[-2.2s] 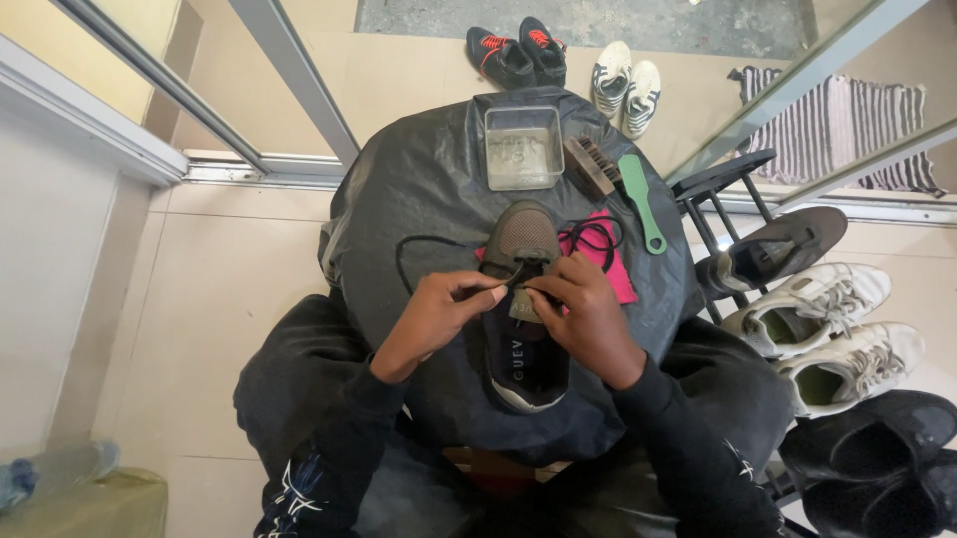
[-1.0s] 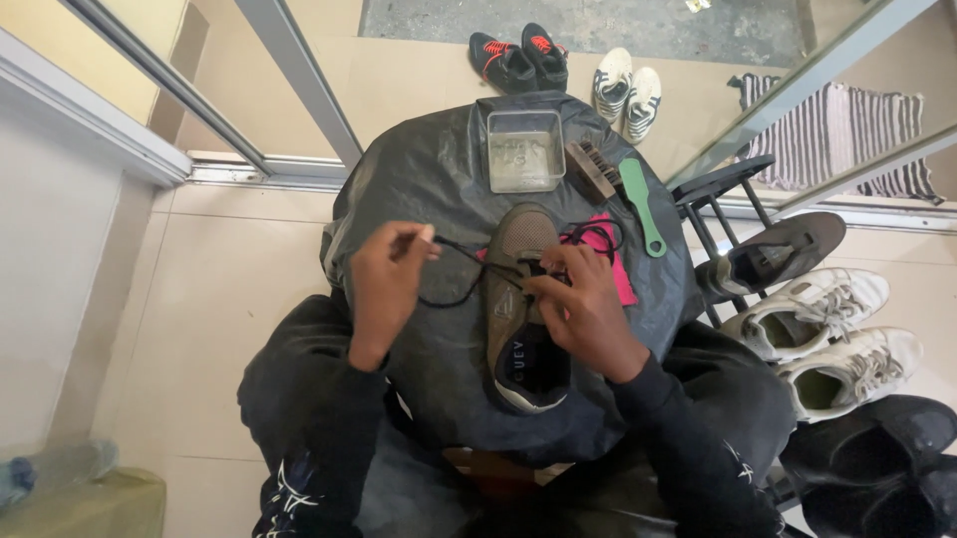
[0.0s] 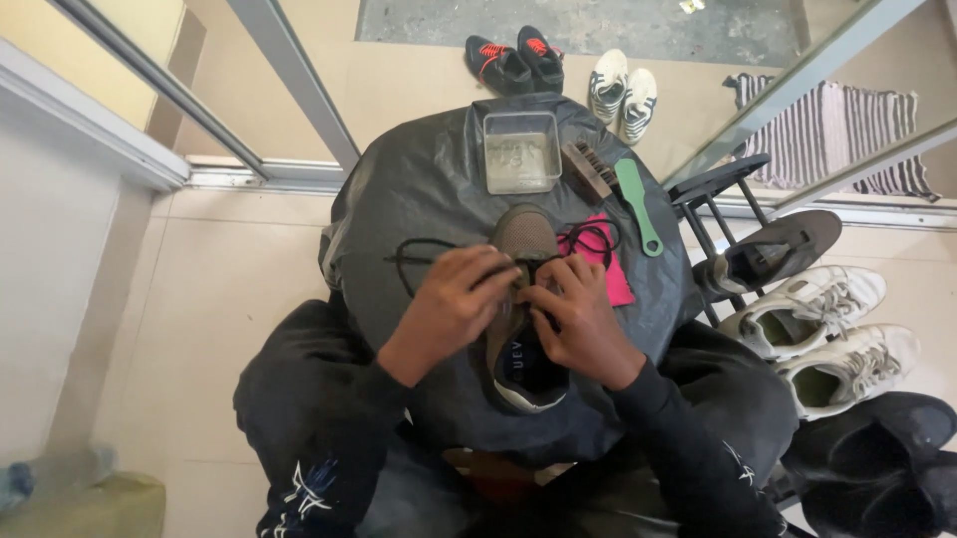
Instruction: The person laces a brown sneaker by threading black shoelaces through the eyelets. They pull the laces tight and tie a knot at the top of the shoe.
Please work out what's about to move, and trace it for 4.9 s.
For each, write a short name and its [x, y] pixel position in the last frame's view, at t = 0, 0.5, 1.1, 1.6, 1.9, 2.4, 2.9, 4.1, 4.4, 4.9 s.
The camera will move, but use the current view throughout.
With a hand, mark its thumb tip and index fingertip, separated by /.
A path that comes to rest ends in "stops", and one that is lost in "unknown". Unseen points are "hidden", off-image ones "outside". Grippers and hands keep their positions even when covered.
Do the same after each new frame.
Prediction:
black shoelace: [508, 266] [501, 271] [510, 269] [506, 272] [505, 271] [516, 275] stops
left hand: [502, 290]/[522, 268] [448, 252]/[452, 241] [518, 292]/[516, 285] [497, 277]/[512, 254] [497, 261]/[492, 257] [533, 290]/[539, 276] [486, 254]/[493, 249] [510, 268]/[524, 279] [480, 247]/[492, 239] [493, 264]/[504, 262]
right hand: [535, 309]/[522, 300] [538, 302]/[524, 305] [535, 304]/[526, 306] [537, 304]/[520, 301] [536, 306]/[521, 302] [533, 297]/[535, 246] [557, 287]/[562, 277] [549, 293]/[550, 289] [565, 283]/[564, 282] [565, 281]/[564, 283]

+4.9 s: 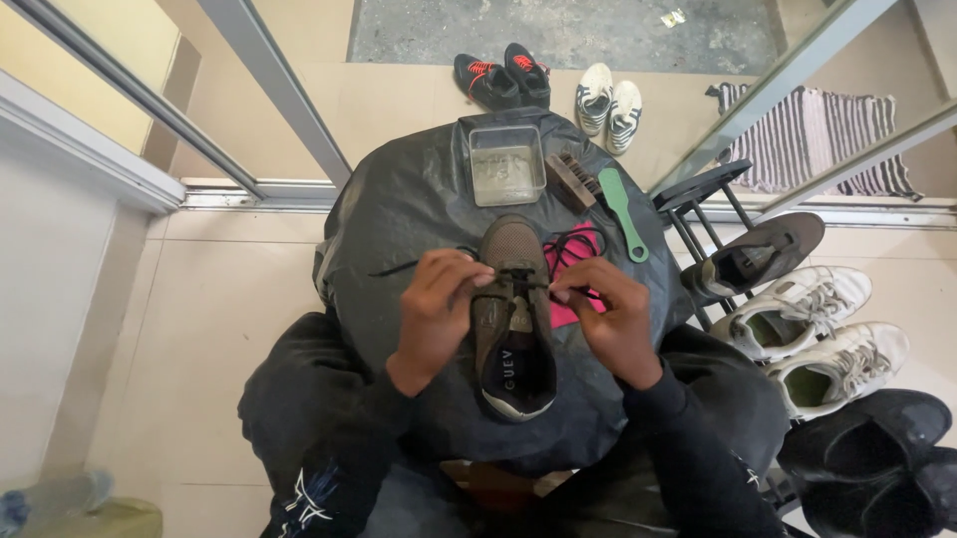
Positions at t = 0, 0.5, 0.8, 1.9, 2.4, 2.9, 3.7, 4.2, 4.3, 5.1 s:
left hand: [483, 272]/[493, 270] [461, 256]/[465, 243] [524, 304]/[531, 285] [525, 298]/[529, 293] [531, 300]/[533, 295] [532, 297]/[535, 295] [534, 303]/[536, 302] [536, 300]/[538, 299] [533, 301]/[538, 300] [523, 310]/[534, 299]
right hand: [553, 287]/[552, 288] [561, 280]/[556, 284] [535, 296]/[532, 299] [561, 304]/[553, 296] [568, 302]/[551, 298] [566, 304]/[552, 300] [554, 305]/[548, 302] [550, 305]/[548, 302] stops

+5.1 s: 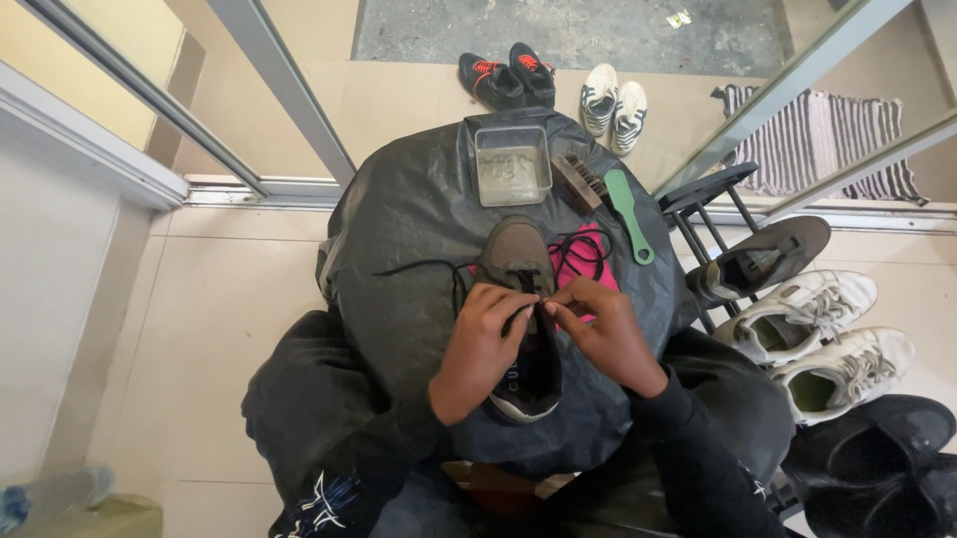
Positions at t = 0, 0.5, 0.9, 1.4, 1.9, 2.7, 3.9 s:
left hand: [528, 308]/[539, 297] [531, 312]/[533, 289] [533, 312]/[537, 276] [533, 316]/[539, 292] [538, 325]/[548, 278] [519, 320]/[514, 259] [511, 313]/[508, 255]
right hand: [548, 306]/[547, 305] [546, 305]/[544, 305] [555, 303]/[547, 296] [563, 298]/[561, 293] [563, 293]/[554, 277] [558, 297]/[542, 292] [602, 337]/[573, 329]

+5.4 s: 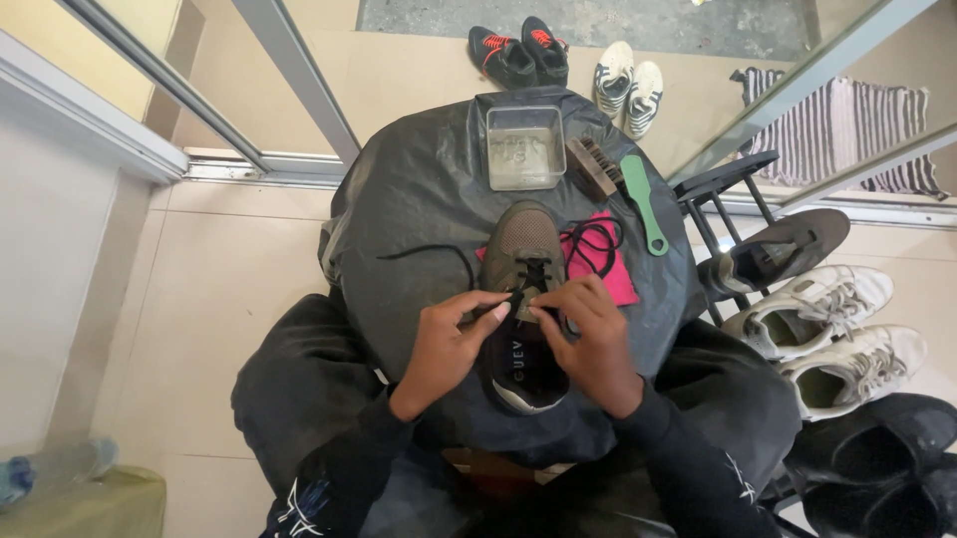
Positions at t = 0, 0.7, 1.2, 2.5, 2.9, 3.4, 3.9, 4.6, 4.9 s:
black shoelace: [525, 281] [526, 282] [525, 283] [523, 281] [493, 294] [523, 287] [517, 292] [512, 296] [511, 298]
left hand: [501, 307]/[509, 296] [514, 313]/[516, 299] [503, 300]/[513, 296] [517, 309]/[519, 293] [426, 264]/[429, 251] [516, 312]/[521, 298] [502, 310]/[506, 302] [482, 311]/[493, 305] [477, 315]/[486, 314]
right hand: [535, 305]/[534, 303] [530, 305]/[522, 303] [527, 305]/[527, 296] [536, 303]/[519, 303] [541, 300]/[523, 303] [541, 302]/[523, 307] [542, 302]/[522, 305] [557, 300]/[526, 308] [561, 294]/[528, 305]

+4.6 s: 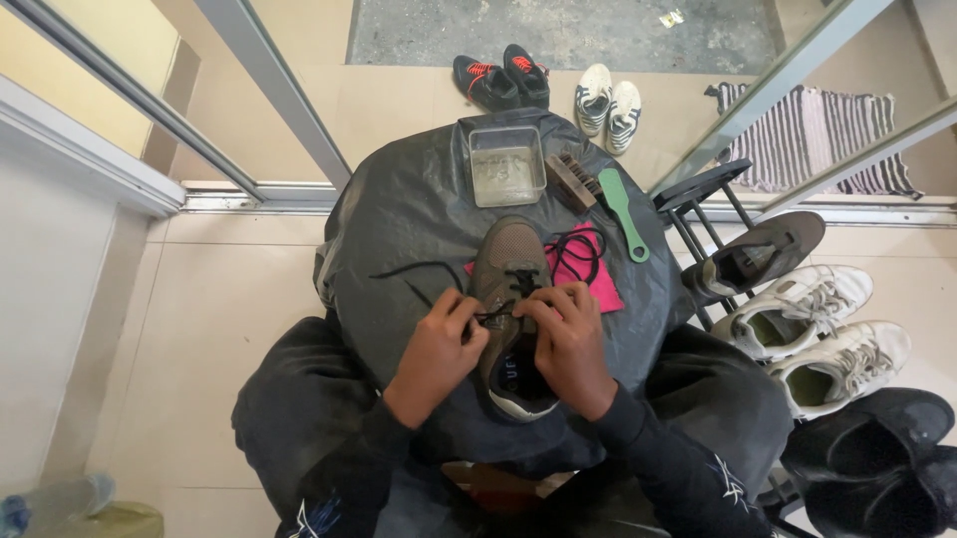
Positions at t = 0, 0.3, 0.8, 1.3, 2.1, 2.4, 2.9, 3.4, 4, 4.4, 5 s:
black shoelace: [499, 303] [499, 306] [502, 304] [502, 303] [506, 298] [511, 291] [516, 290] [516, 294] [520, 292] [509, 293] [517, 293]
left hand: [472, 319]/[481, 313] [467, 323]/[476, 323] [489, 321]/[491, 326] [477, 344]/[466, 354] [489, 314]/[500, 298] [514, 312]/[505, 286] [529, 319]/[535, 310] [493, 297]/[501, 298] [521, 312]/[529, 309] [451, 270]/[456, 254] [513, 311]/[525, 304]
right hand: [542, 304]/[512, 313] [545, 298]/[514, 309] [541, 311]/[511, 316] [547, 305]/[508, 313] [543, 306]/[514, 310] [520, 320]/[513, 310] [530, 311]/[521, 300] [538, 316]/[536, 307] [541, 318]/[534, 318] [570, 299]/[568, 297] [541, 316]/[533, 313]

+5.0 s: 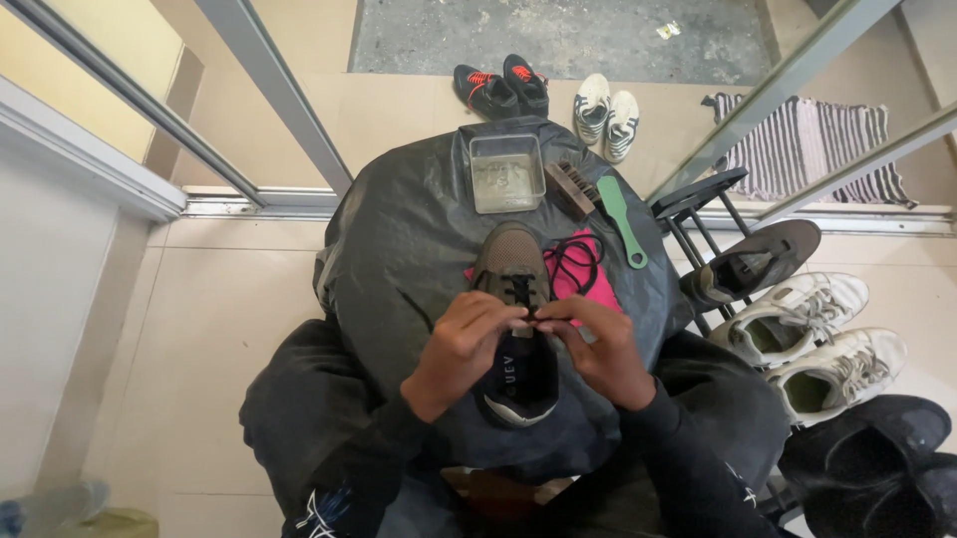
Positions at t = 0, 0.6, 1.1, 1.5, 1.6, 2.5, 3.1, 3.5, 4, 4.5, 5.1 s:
left hand: [514, 314]/[527, 307] [531, 320]/[541, 301] [526, 319]/[532, 309] [529, 326]/[532, 317] [530, 325]/[536, 314] [530, 330]/[537, 321] [530, 329]/[537, 323] [529, 325]/[538, 320] [513, 317]/[521, 289] [508, 324]/[505, 270] [507, 323]/[501, 273]
right hand: [543, 319]/[535, 316] [546, 313]/[542, 308] [544, 330]/[539, 313] [561, 319]/[549, 310] [562, 321]/[550, 310] [558, 323]/[547, 312] [556, 331]/[547, 321] [558, 324]/[545, 316] [627, 272]/[623, 279] [559, 316]/[554, 313] [558, 313]/[548, 314]

